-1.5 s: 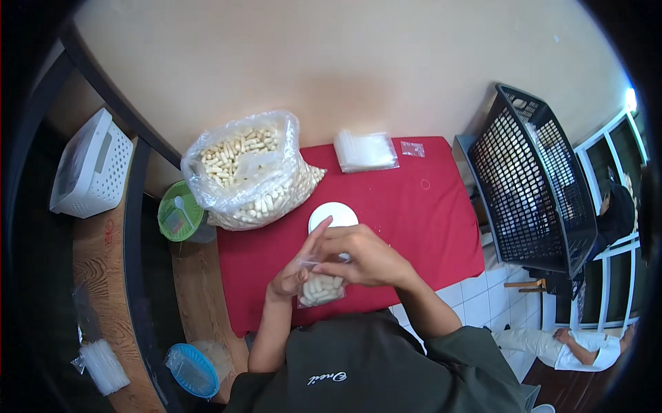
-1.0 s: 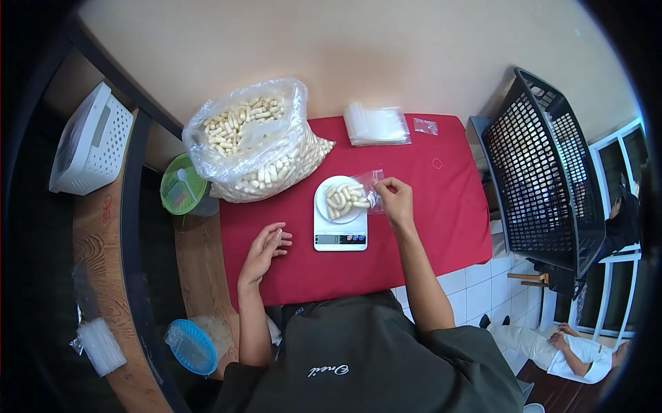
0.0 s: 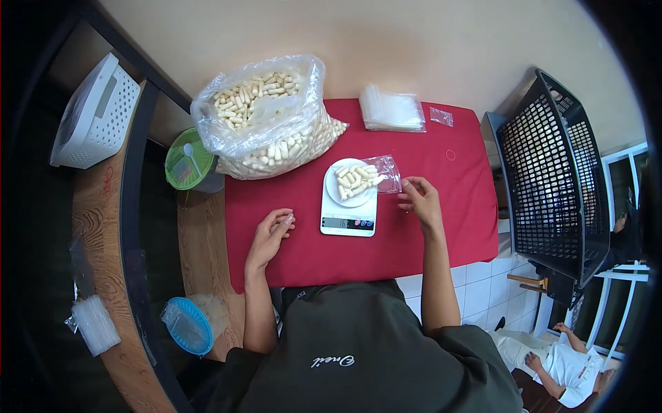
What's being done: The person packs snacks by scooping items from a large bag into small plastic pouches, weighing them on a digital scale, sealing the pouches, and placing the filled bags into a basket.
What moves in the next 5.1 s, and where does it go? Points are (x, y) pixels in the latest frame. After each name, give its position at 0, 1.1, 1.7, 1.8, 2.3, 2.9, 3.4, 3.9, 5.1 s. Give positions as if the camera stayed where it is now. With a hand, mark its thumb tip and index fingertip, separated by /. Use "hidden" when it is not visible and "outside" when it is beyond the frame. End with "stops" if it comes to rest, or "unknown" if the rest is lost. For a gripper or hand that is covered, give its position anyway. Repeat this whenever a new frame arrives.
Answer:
clear zip pouch for snacks: (367, 178) (259, 146) (217, 124) (221, 117) (219, 115) (221, 119) (227, 112) (225, 111) (336, 196)
left hand: (289, 218)/(292, 213) (246, 152)/(235, 130) (221, 120)/(215, 104) (217, 123)/(214, 106) (224, 114)/(217, 96) (226, 120)/(221, 97) (231, 115)/(225, 94) (228, 111)/(215, 94) (338, 224)/(327, 177)
right hand: (405, 181)/(405, 180) (312, 144)/(310, 146) (302, 190)/(302, 194) (301, 190)/(302, 194) (302, 195)/(304, 201) (303, 191)/(307, 194) (266, 116)/(262, 97) (248, 114)/(249, 102) (364, 181)/(367, 184)

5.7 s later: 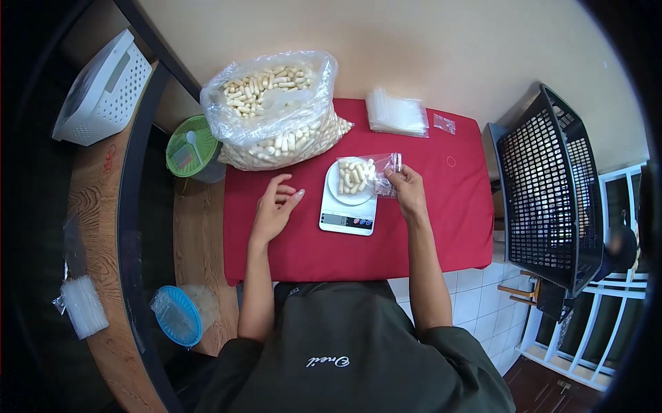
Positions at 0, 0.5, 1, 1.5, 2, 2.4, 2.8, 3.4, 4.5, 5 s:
clear zip pouch for snacks: (367, 176) (360, 179) (360, 179) (359, 181) (361, 214) (361, 213) (354, 222) (288, 186) (609, 222) (588, 136)
left hand: (301, 195)/(290, 177) (276, 214)/(272, 202) (277, 212)/(272, 202) (296, 201)/(294, 191) (369, 184)/(370, 180) (358, 191)/(357, 193) (365, 193)/(360, 196) (255, 154)/(264, 164) (402, 202)/(402, 209) (459, 212)/(456, 217)
right hand: (386, 171)/(384, 170) (408, 181)/(409, 182) (401, 191)/(398, 194) (387, 195)/(386, 200) (399, 228)/(400, 224) (398, 223)/(402, 219) (370, 199)/(374, 197) (380, 245)/(385, 244) (623, 218)/(621, 223) (599, 130)/(599, 128)

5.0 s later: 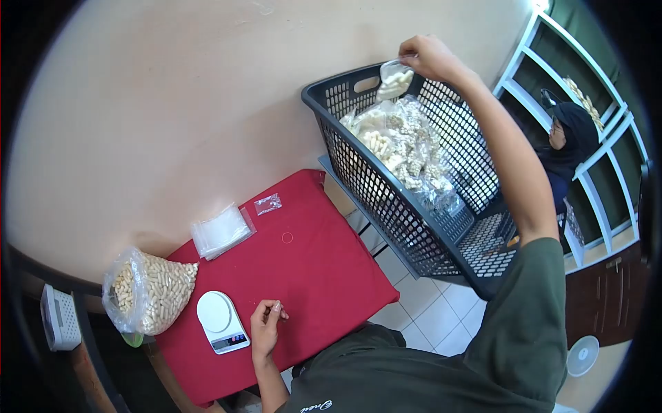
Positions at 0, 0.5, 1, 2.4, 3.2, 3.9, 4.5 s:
clear zip pouch for snacks: (395, 81) (356, 120) hidden hidden hidden hidden hidden
clear zip pouch for snacks: hidden hidden hidden (198, 295) (168, 349) (162, 340) (165, 340)
left hand: (278, 304)/(282, 307) (281, 310)/(284, 311) (266, 314)/(274, 327) (193, 353)/(188, 307) (188, 357)/(154, 323) (168, 357)/(165, 349) (166, 355)/(169, 358)
right hand: (402, 57)/(402, 54) (371, 112)/(363, 109) (289, 84)/(291, 74) (221, 300)/(220, 295) (173, 350)/(174, 348) (171, 350)/(172, 349) (173, 358)/(176, 360)

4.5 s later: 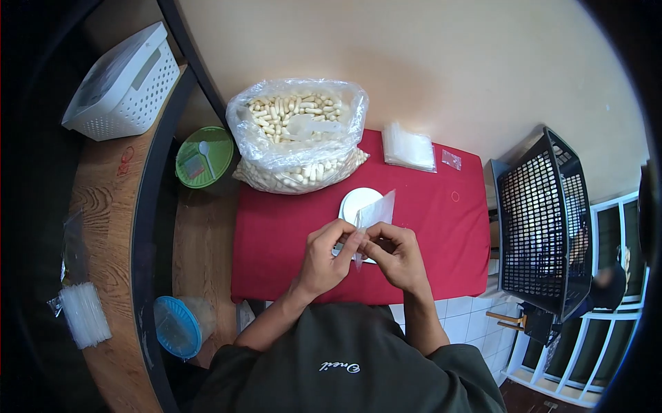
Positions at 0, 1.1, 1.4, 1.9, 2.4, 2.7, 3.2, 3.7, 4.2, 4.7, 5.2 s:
clear zip pouch for snacks: (374, 216) (305, 225) (309, 229) (312, 233) (305, 240) (287, 237) (268, 223) (284, 222) (283, 221) (278, 211) (278, 205)
translucent plastic scoop: (306, 126) (306, 126) (306, 126) (306, 126) (306, 126) (306, 126) (301, 121) (302, 118) (303, 124) (293, 136) (289, 139)
left hand: (360, 235)/(357, 240) (338, 231)/(334, 238) (280, 227)/(262, 223) (276, 231)/(262, 221) (323, 252)/(307, 212) (311, 249)/(283, 206) (275, 210)/(258, 184) (289, 210)/(275, 179) (288, 213)/(273, 180) (287, 206)/(266, 174) (287, 199)/(266, 167)
right hand: (363, 243)/(361, 246) (349, 224)/(338, 218) (343, 228)/(336, 217) (337, 236)/(338, 216) (313, 248)/(317, 229) (324, 153)/(327, 143) (321, 114)/(319, 111) (319, 115)/(319, 115) (322, 120)/(320, 118) (312, 125)/(312, 125) (303, 133)/(313, 137)

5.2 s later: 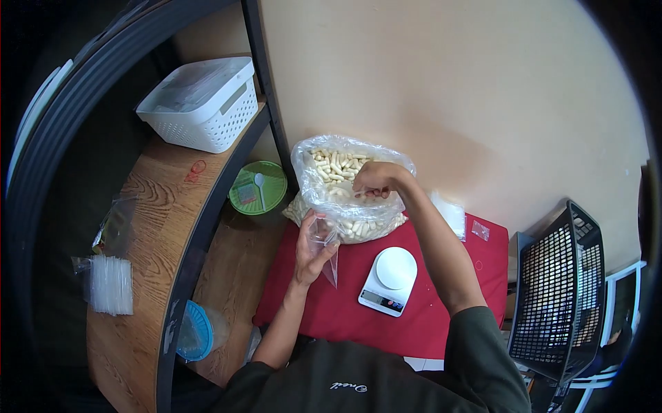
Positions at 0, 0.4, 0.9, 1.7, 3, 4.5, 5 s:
clear zip pouch for snacks: (326, 248) (302, 232) (317, 178) (337, 168) (303, 222) (299, 221) (364, 299)
translucent plastic scoop: (342, 192) (346, 181) (371, 141) (362, 137) (350, 178) (367, 173) (356, 184)
left hand: (335, 244)/(321, 213) (311, 222)/(299, 194) (336, 177)/(315, 137) (356, 173)/(333, 137) (299, 195)/(300, 181) (276, 199)/(290, 166) (368, 283)/(388, 249)
right hand: (356, 190)/(364, 195) (360, 178)/(363, 184) (394, 136)/(396, 144) (385, 123)/(387, 124) (365, 174)/(363, 173) (386, 168)/(388, 173) (375, 298)/(379, 284)

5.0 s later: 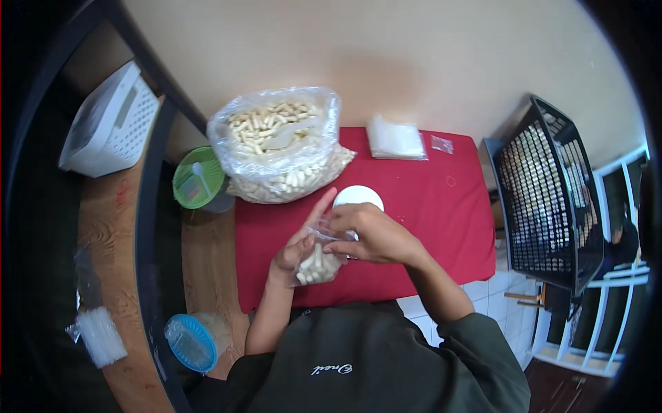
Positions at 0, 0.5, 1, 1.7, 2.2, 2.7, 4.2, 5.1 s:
clear zip pouch for snacks: (318, 258) (374, 206) (368, 202) (368, 202) (377, 196) (266, 238) (258, 135) (261, 238)
translucent plastic scoop: (281, 136) (281, 136) (281, 136) (281, 136) (281, 136) (280, 137) (263, 98) (267, 137)
left hand: (311, 241)/(332, 193) (287, 221)/(300, 220) (275, 230)/(285, 228) (356, 230)/(346, 224) (396, 205)/(389, 165) (264, 240)/(240, 188) (275, 135)/(226, 91) (222, 220)/(244, 157)
right hand: (330, 253)/(329, 236) (392, 199)/(389, 206) (428, 199)/(428, 197) (429, 202)/(427, 201) (430, 189)/(429, 179) (295, 125)/(296, 120) (306, 83)/(298, 78) (270, 207)/(267, 178)

